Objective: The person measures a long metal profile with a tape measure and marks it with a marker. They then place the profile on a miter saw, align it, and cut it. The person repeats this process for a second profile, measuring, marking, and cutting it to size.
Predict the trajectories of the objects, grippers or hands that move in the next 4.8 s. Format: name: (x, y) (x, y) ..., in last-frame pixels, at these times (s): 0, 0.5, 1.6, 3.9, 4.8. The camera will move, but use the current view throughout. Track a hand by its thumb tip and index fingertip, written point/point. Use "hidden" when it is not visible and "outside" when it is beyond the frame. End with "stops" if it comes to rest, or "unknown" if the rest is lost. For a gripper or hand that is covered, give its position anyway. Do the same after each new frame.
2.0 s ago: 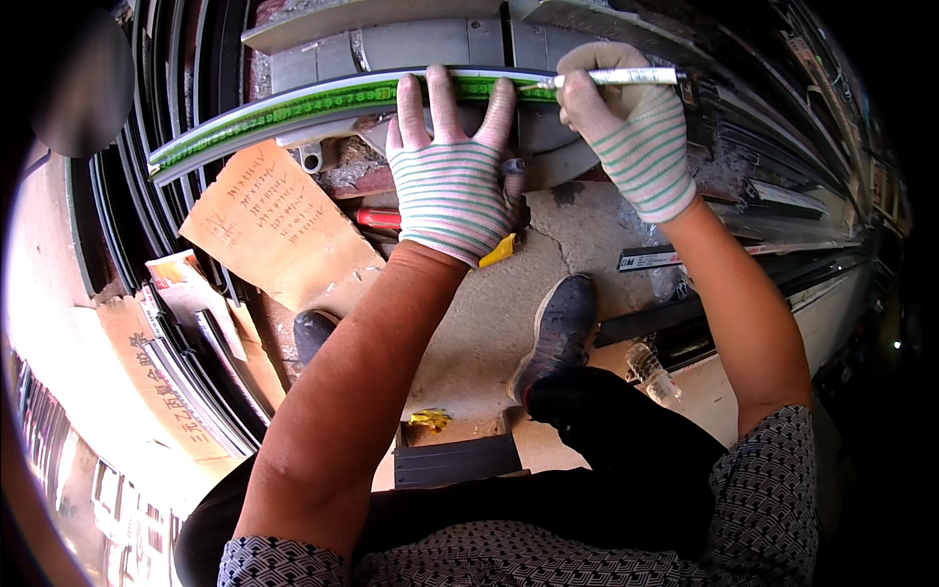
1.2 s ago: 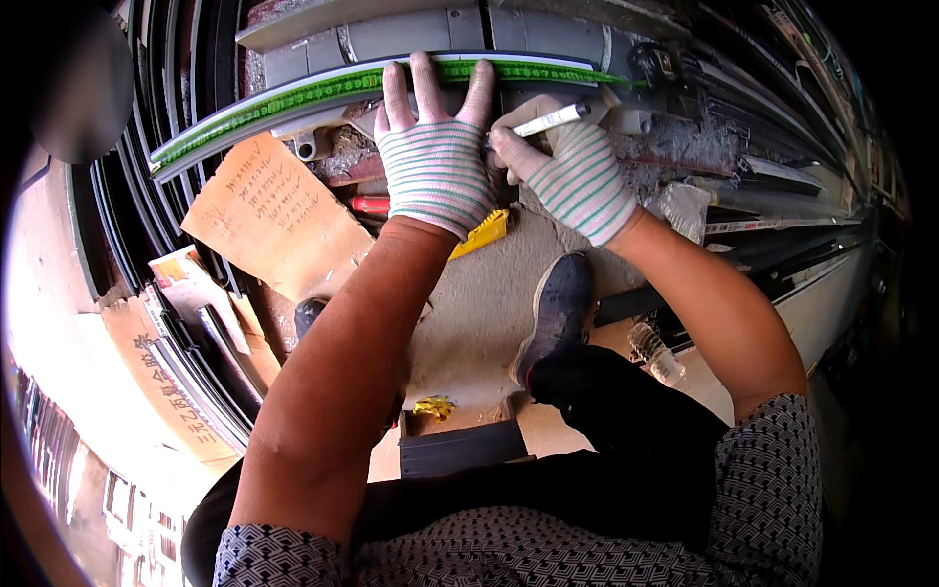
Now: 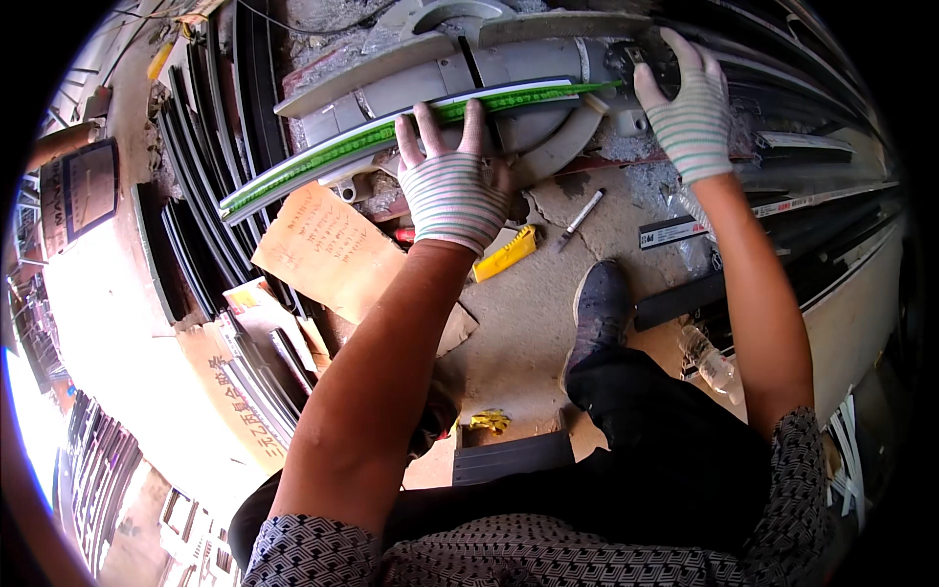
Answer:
black tape measure with green blade: (637, 63) (631, 61) (636, 168) (589, 208) (589, 208)
bundle of long dark metal profiles with white label: hidden (393, 132) (403, 123) outside outside
right hand: (641, 72)/(661, 41) (618, 74)/(630, 37) (623, 179)/(634, 145) unknown

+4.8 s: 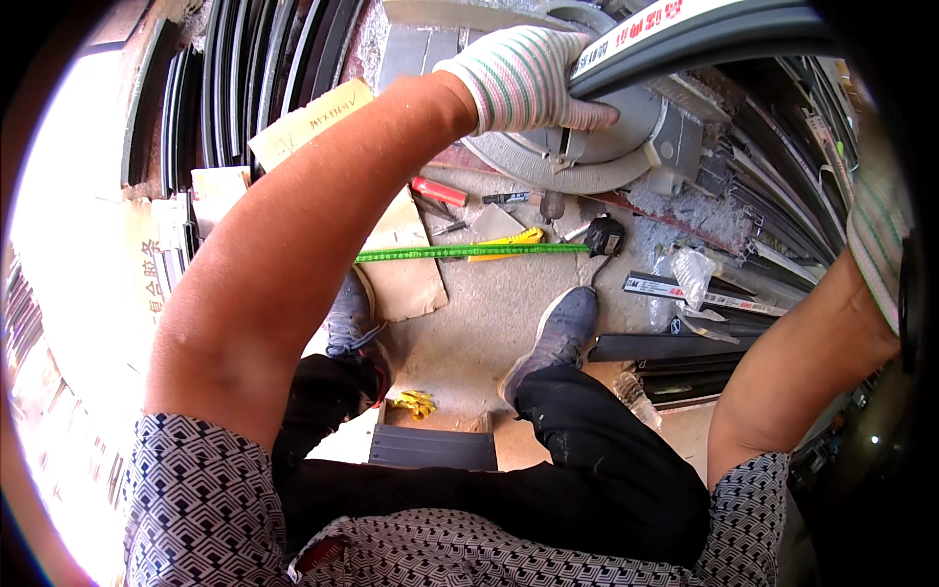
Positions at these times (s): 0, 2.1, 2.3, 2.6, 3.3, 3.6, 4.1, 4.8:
bundle of long dark metal profiles with white label: (697, 29) (688, 33) (694, 28) (705, 30) (652, 55) (502, 70) (501, 60) (495, 50)
left hand: (615, 125)/(586, 74) (584, 126)/(576, 74) (586, 124)/(570, 75) (626, 121)/(593, 73) (438, 83)/(429, 40) (352, 71)/(346, 50) (352, 61)/(350, 37) (359, 54)/(361, 29)

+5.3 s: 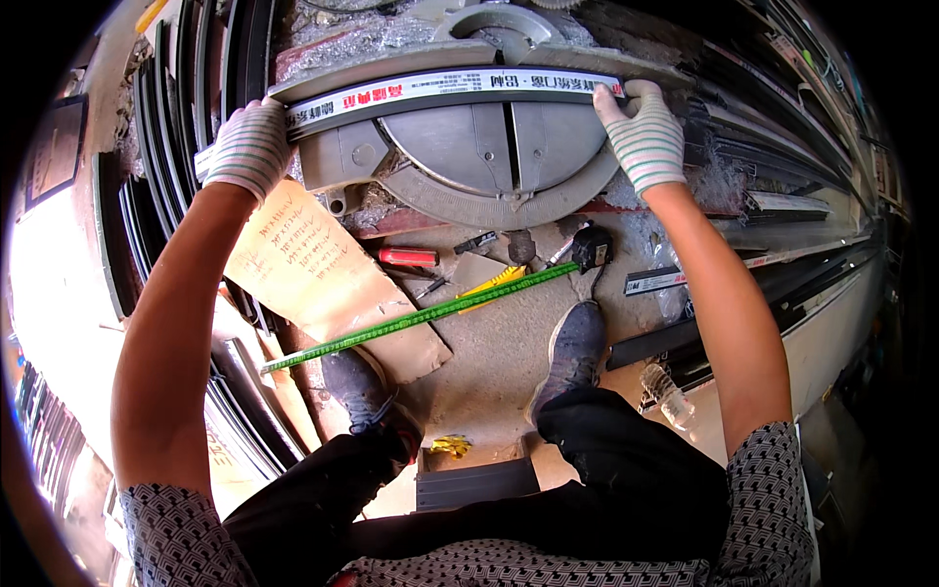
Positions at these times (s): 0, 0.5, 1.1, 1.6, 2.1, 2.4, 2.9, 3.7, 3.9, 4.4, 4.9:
miter saw head with teal handle: outside outside outside outside outside (666, 89) (659, 104) stops
left hand: (284, 141)/(274, 116) (296, 142)/(298, 105) (313, 135)/(303, 111) (322, 127)/(311, 111) (316, 132)/(308, 108) (316, 129)/(300, 116) (318, 129)/(307, 111) (323, 135)/(307, 104) stops
right hand: (595, 92)/(629, 95) (594, 92)/(625, 94) (627, 85)/(643, 95) unknown

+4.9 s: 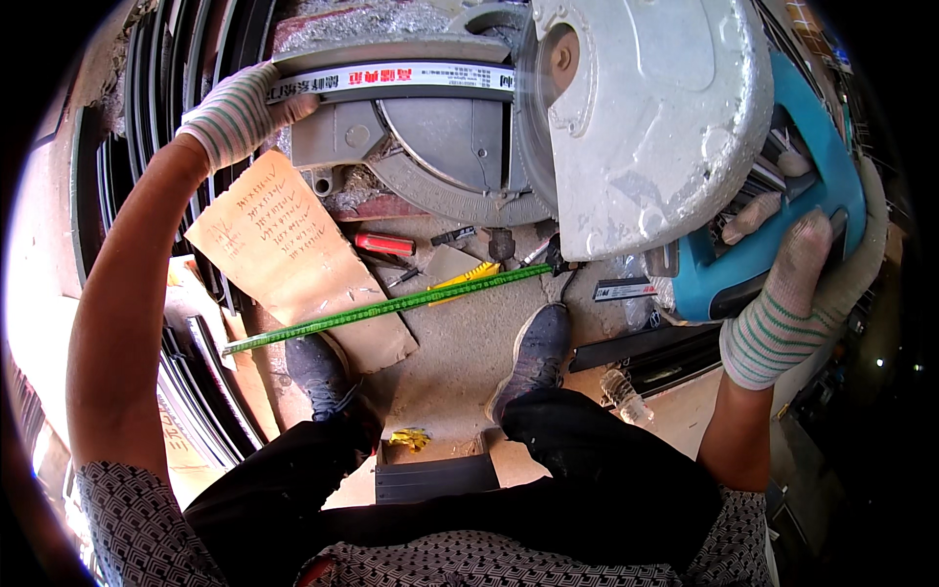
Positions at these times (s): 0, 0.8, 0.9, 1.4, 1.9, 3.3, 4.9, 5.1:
bundle of long dark metal profiles with white label: (399, 79) (398, 78) (398, 79) (393, 80) (394, 79) (359, 82) (352, 73) (321, 88)
miter saw head with teal handle: (673, 125) (672, 118) (668, 120) (652, 121) (653, 121) (633, 91) (626, 118) (628, 67)
left hand: (317, 108)/(307, 76) (316, 106)/(306, 80) (317, 108)/(307, 80) (313, 109)/(303, 80) (311, 109)/(299, 81) (290, 107)/(287, 79) (286, 107)/(270, 83) (262, 137)/(243, 125)
right hand: (808, 221)/(855, 163) (824, 210)/(847, 136) (820, 210)/(849, 140) (810, 224)/(848, 156) (811, 227)/(846, 155) (777, 223)/(866, 188) (781, 158)/(874, 171) unknown

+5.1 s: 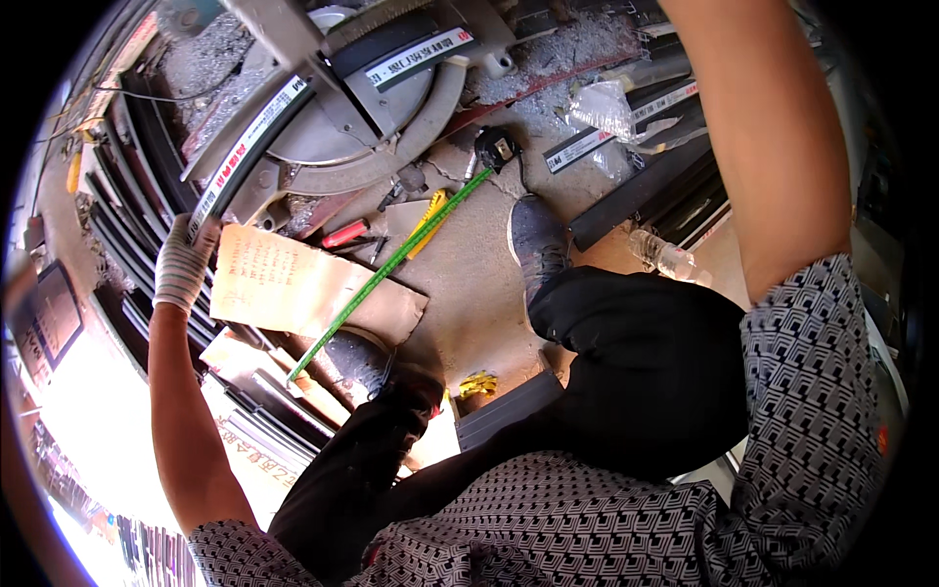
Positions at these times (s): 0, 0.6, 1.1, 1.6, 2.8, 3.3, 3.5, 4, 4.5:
bundle of long dark metal profiles with white label: (235, 164) (255, 296) (288, 359) (307, 452) (212, 422) (212, 398) (204, 400) (196, 435) (185, 460)
short dark metal profile offcuts: (411, 51) (411, 51) (411, 51) (411, 51) (394, 53) (414, 73) (465, 60) hidden hidden
miter saw head with teal handle: (340, 4) outside outside stops
left hand: (217, 222)/(204, 223) (233, 391)/(202, 372) (278, 458)/(222, 431) (282, 504)/(210, 503) (196, 430)/(217, 375) (198, 401)/(219, 357) (195, 410)/(218, 360) (187, 442)/(210, 376) (158, 493)/(156, 412)

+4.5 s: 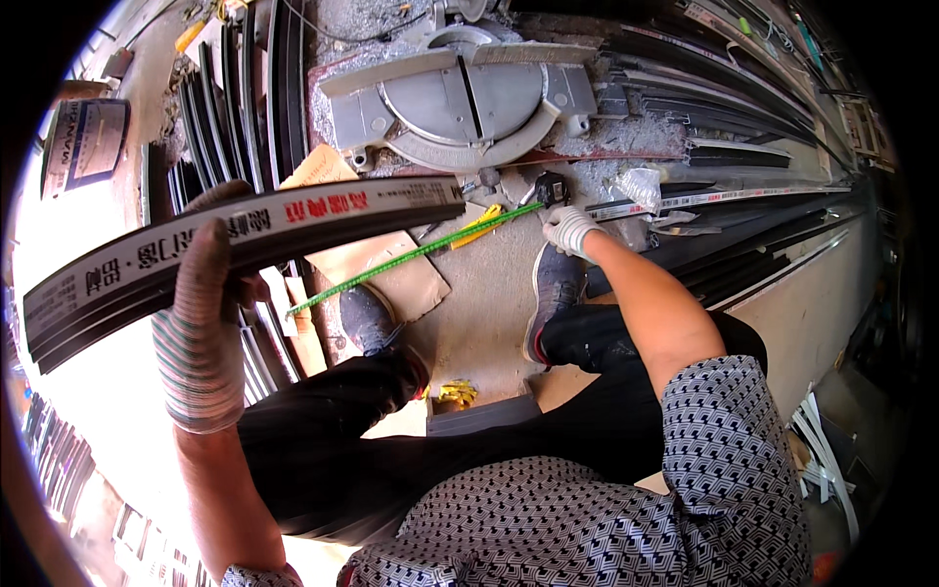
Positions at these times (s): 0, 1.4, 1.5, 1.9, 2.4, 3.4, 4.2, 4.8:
white marker pen: (528, 195) hidden hidden (587, 181) (478, 401) (630, 474) (722, 413) (714, 396)
bundle of long dark metal profiles with white label: (249, 235) (203, 246) (189, 254) (188, 259) (194, 295) (205, 227) (213, 306) (203, 293)
left hand: (217, 223)/(240, 194) (189, 236)/(219, 208) (191, 236)/(221, 219) (197, 228)/(247, 237) (216, 263)/(283, 239) (223, 182)/(268, 165) (175, 313)/(259, 154) (160, 318)/(238, 153)
right hand: (544, 225)/(547, 230) (528, 185)/(530, 195) (534, 182)/(535, 192) (620, 153)/(601, 151) (435, 346)/(432, 293) (549, 389)/(534, 324) (607, 275)/(621, 230) (598, 278)/(602, 238)

